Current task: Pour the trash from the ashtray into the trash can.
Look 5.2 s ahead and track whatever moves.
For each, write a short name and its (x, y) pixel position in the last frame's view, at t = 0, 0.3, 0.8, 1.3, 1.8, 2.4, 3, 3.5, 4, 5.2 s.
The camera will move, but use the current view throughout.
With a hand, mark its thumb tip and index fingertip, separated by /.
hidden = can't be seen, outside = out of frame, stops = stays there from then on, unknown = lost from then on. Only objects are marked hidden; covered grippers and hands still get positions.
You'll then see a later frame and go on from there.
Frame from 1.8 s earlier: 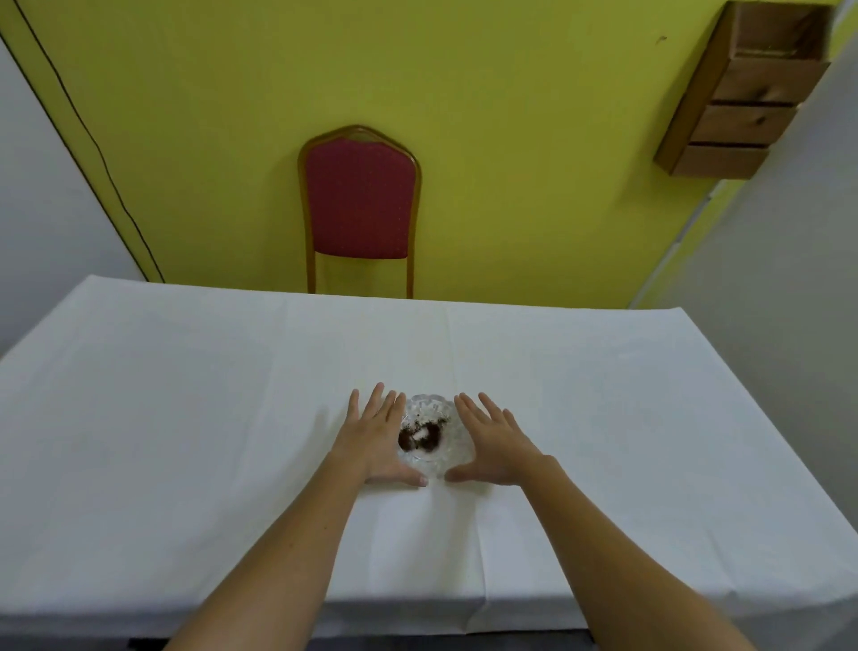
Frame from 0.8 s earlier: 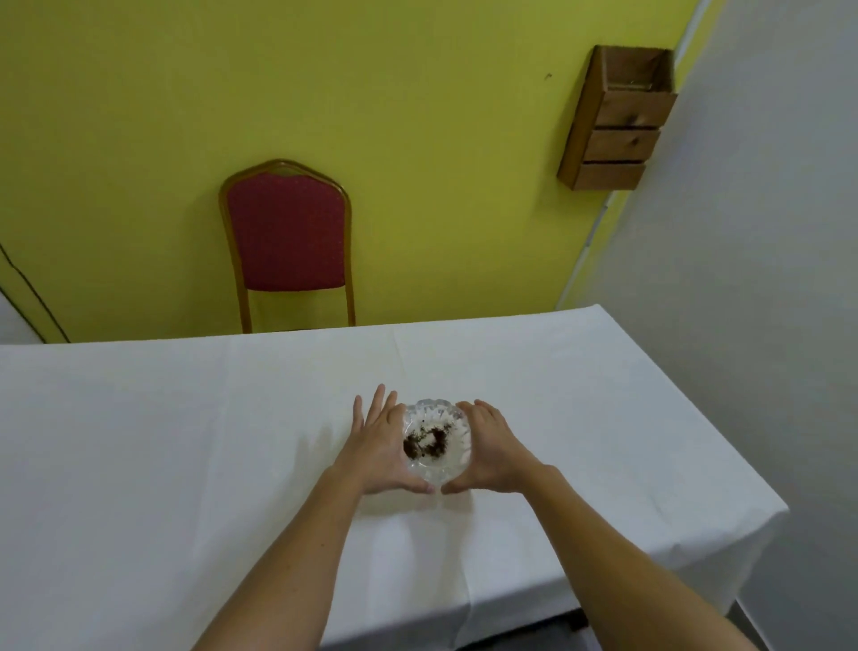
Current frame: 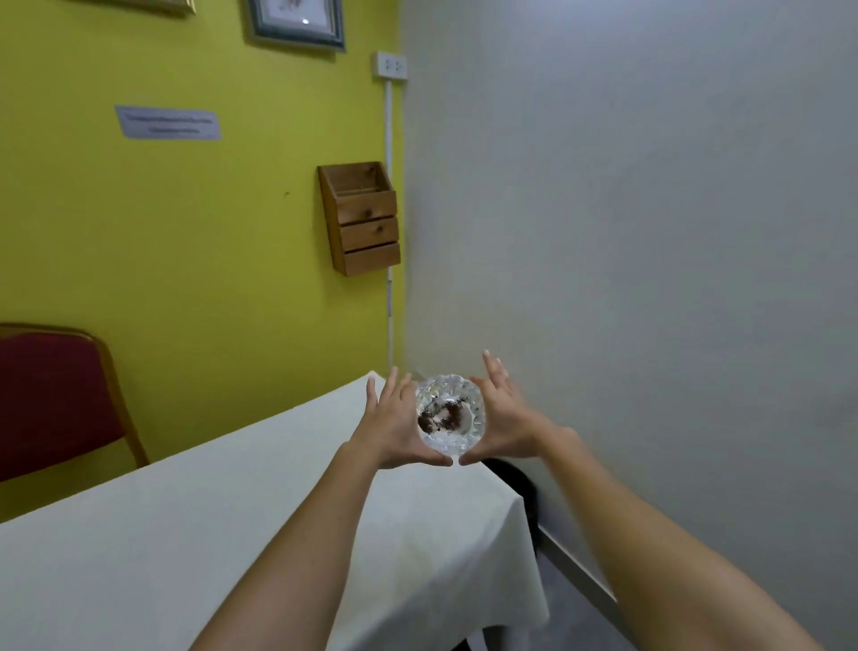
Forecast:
clear glass ashtray: (449, 415) (542, 417) (569, 383) (554, 360) (559, 372) (536, 420) (506, 485) (511, 489) (517, 507) (521, 502)
left hand: (454, 461)/(414, 378) (545, 461)/(514, 382) (571, 417)/(545, 359) (559, 387)/(539, 347) (539, 371)/(531, 369) (516, 422)/(509, 417) (495, 490)/(472, 481) (509, 519)/(468, 501) stops
right hand: (454, 455)/(470, 369) (544, 460)/(560, 382) (572, 419)/(580, 363) (562, 388)/(562, 346) (576, 394)/(556, 357) (546, 424)/(536, 407) (508, 480)/(504, 474) (517, 484)/(511, 474) (517, 502)/(509, 500) (522, 494)/(521, 495)

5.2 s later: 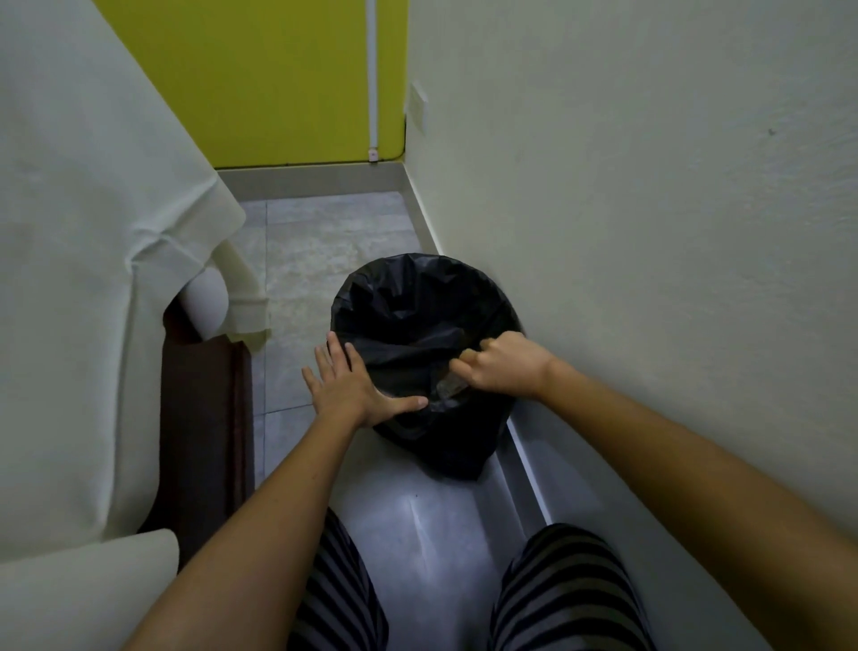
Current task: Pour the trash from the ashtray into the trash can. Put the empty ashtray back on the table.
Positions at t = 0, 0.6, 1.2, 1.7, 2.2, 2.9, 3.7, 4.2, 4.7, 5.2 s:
clear glass ashtray: (463, 380) (462, 367) (474, 369) (497, 318) (465, 316) (464, 231) hidden hidden hidden hidden
left hand: (427, 403)/(346, 340) (435, 396)/(347, 340) (439, 393)/(354, 338) (448, 379)/(393, 309) (476, 375)/(434, 279) (476, 305)/(408, 174) unknown
right hand: (480, 364)/(477, 365) (476, 352)/(476, 361) (484, 356)/(481, 359) (525, 312)/(517, 289) (475, 337)/(492, 263) (477, 299)/(505, 156) unknown

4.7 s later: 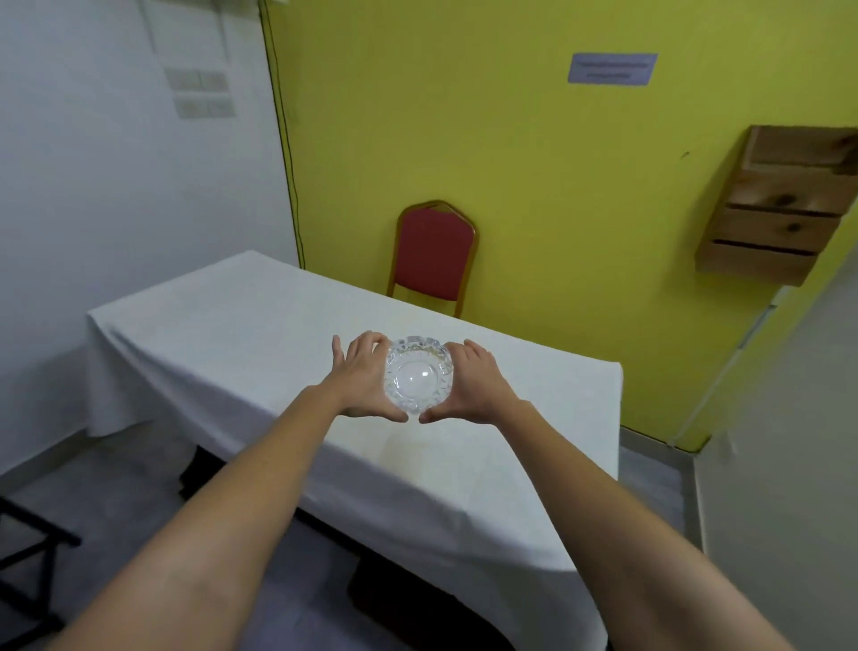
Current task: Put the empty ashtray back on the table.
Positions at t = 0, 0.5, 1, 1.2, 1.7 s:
clear glass ashtray: (418, 375) (357, 365) (346, 351) (347, 352) (353, 360)
left hand: (410, 414)/(390, 340) (350, 396)/(332, 345) (338, 375)/(326, 335) (335, 374)/(332, 335) (330, 377)/(350, 337)
right hand: (418, 420)/(445, 347) (356, 397)/(375, 348) (341, 370)/(364, 341) (338, 368)/(368, 343) (329, 378)/(376, 356)

